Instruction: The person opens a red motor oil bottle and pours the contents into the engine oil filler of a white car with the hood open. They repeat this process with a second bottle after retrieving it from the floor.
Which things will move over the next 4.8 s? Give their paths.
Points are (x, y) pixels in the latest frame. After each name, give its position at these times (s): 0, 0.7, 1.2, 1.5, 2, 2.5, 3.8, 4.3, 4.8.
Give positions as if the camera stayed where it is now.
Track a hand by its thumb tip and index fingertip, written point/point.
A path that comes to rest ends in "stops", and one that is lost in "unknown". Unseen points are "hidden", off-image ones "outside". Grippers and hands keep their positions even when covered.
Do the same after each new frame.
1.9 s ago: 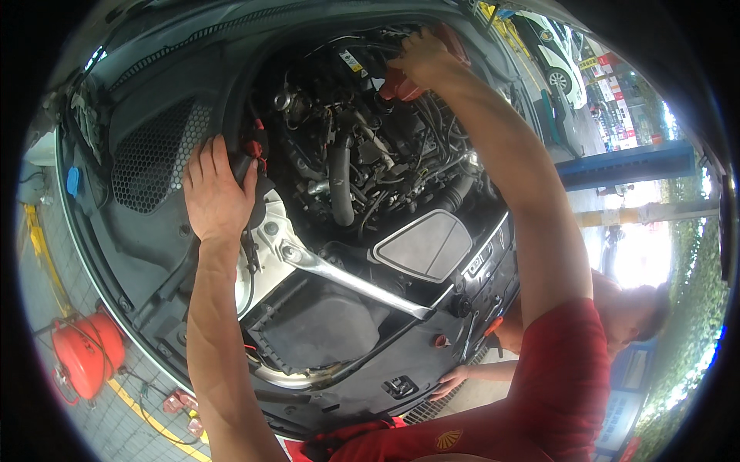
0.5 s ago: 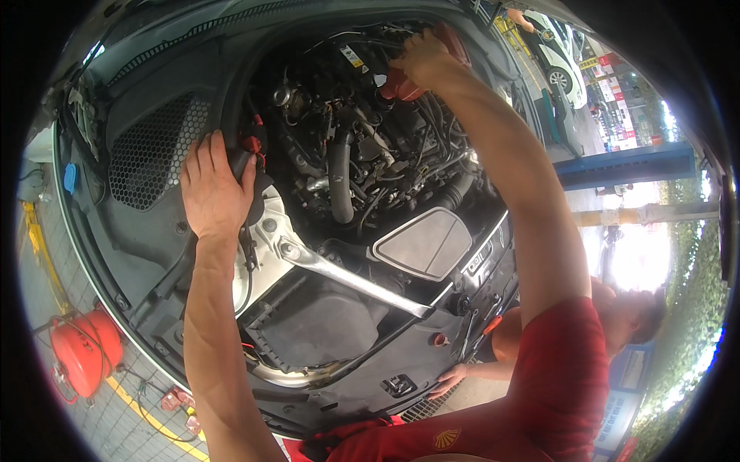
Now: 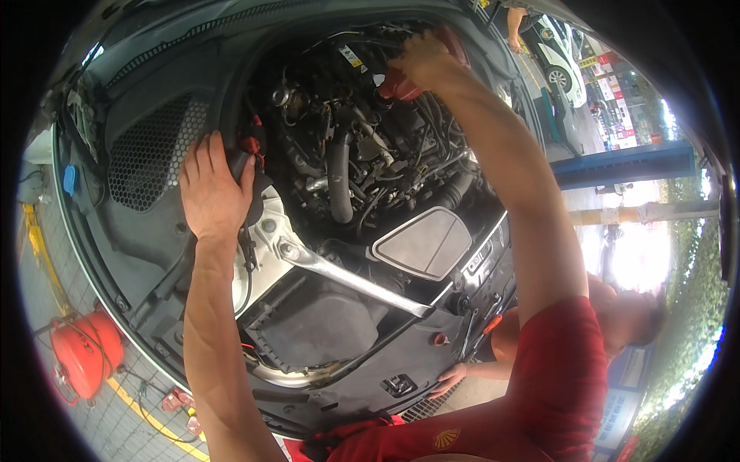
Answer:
red motor oil bottle: (422, 66) (422, 67) (422, 68) (423, 67) (422, 68) (422, 70) (423, 111) stops
right hand: (419, 81)/(391, 62) (424, 82)/(392, 61) (426, 83)/(392, 61) (426, 84)/(393, 61) (423, 81)/(392, 60) (431, 85)/(394, 61) (424, 132)/(423, 82) (421, 135)/(427, 85) (421, 134)/(440, 84)

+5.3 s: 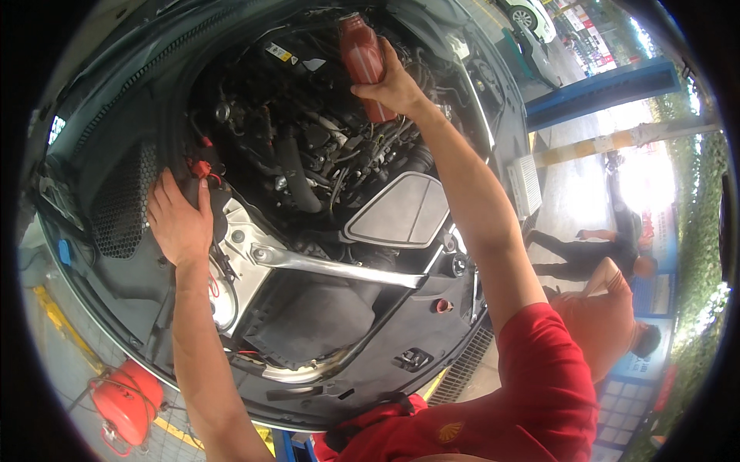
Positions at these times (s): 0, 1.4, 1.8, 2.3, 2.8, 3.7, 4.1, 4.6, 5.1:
red motor oil bottle: (367, 67) (423, 437) (401, 455) outside outside outside outside outside (428, 461)
small red bottle cap: (443, 305) (443, 305) (443, 305) (444, 321) (511, 446) (476, 453) (472, 446) (491, 461) (487, 451)
left hand: (199, 181)/(165, 168) outside/(400, 405) outside/(368, 450) outside outside outside outside outside outside
right hand: (354, 90)/(384, 39) outside/(433, 425) (431, 321)/(443, 292) (433, 327)/(430, 312) (493, 445)/(500, 430) (474, 449)/(458, 428) (476, 445)/(466, 430) (491, 456)/(479, 436) (484, 448)/(470, 429)

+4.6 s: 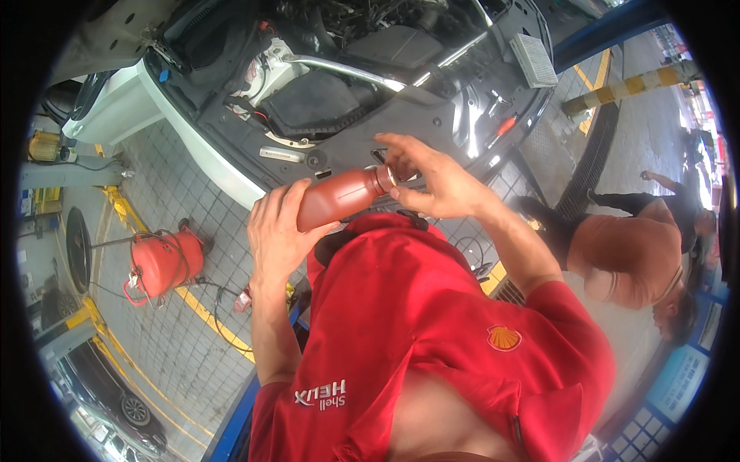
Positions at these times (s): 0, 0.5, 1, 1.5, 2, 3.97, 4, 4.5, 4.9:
small red bottle cap: (391, 176) (395, 173) (400, 173) (395, 170) (379, 159) hidden hidden hidden hidden
left hand: (332, 223)/(306, 177) (336, 221)/(310, 175) (338, 218)/(314, 173) (342, 216)/(313, 172) (350, 225)/(317, 175) (309, 294)/(310, 292) (310, 293)/(309, 291) (385, 264)/(369, 261) (455, 240)/(447, 226)
right hand: (395, 173)/(383, 137) (395, 171)/(384, 142) (395, 175)/(383, 139) (390, 175)/(382, 147) (385, 164)/(382, 143) (406, 273)/(411, 260) (412, 275)/(416, 262) (500, 321)/(494, 316) (540, 331)/(531, 327)

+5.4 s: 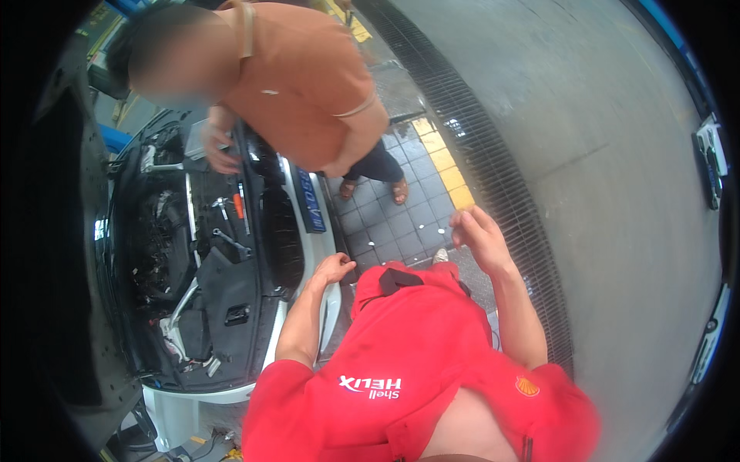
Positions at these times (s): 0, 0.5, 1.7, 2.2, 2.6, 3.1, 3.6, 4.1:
left hand: (354, 264)/(346, 262) (378, 282)/(376, 284) unknown
right hand: (464, 210)/(454, 221) (477, 159)/(470, 172) (418, 48)/(421, 54) (376, 54)/(380, 61) (312, 76)/(314, 83) (282, 98)/(287, 102) (277, 110)/(279, 113) (295, 109)/(301, 114)

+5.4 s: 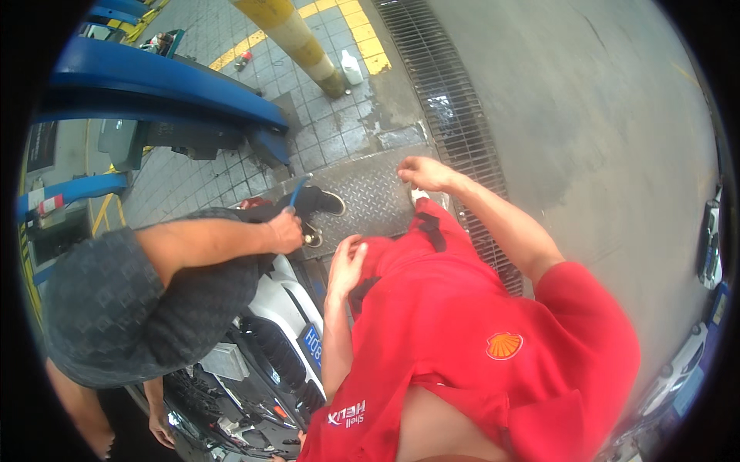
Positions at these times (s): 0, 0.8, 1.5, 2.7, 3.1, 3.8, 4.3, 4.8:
red motor oil bottle: hidden (254, 205) (254, 205) (259, 211) (252, 184) (313, 79) (409, 198) (484, 325)
left hand: (362, 246)/(356, 238) (306, 134)/(306, 140) (290, 169)/(295, 174) (259, 212)/(263, 221) (255, 183)/(260, 194) (302, 83)/(312, 99) (457, 230)/(447, 236) (513, 303)/(476, 307)
right hand: (399, 174)/(399, 173) (299, 33)/(298, 36) (189, 46)/(188, 48) (301, 65)/(310, 63) (303, 72)/(309, 70) (338, 77)/(302, 85) (423, 184)/(393, 206) (494, 320)/(465, 332)

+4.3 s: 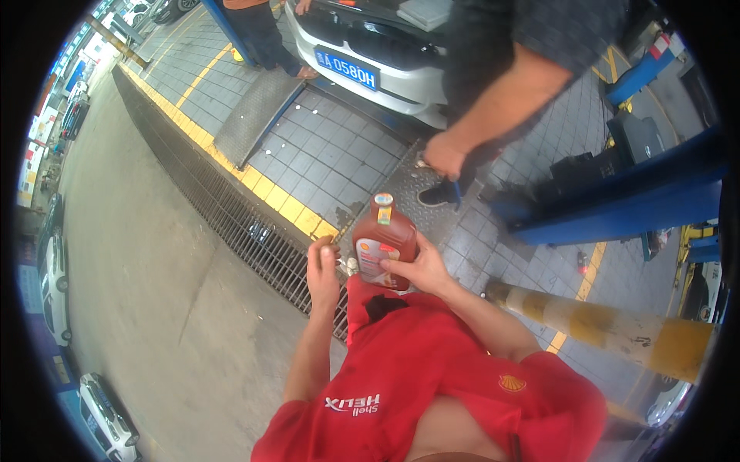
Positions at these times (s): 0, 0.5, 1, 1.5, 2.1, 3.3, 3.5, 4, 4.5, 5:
red motor oil bottle: (385, 244) (250, 194) (219, 170) (223, 83) (249, 48) (263, 7) (260, 4) (258, 3) (257, 9) (255, 9)
left hand: (329, 248)/(332, 238) (241, 228)/(265, 202) (228, 203)/(228, 188) (212, 113)/(223, 111) (232, 63)/(245, 66) (252, 18)/(268, 22) (243, 15)/(261, 19) (240, 14)/(252, 18) (242, 24)/(243, 30) (236, 27)/(253, 31)
right hand: (383, 262)/(391, 229) (246, 203)/(260, 177) (214, 132)/(220, 121) (234, 49)/(247, 57) (271, 20)/(277, 30) outside outside outside outside outside

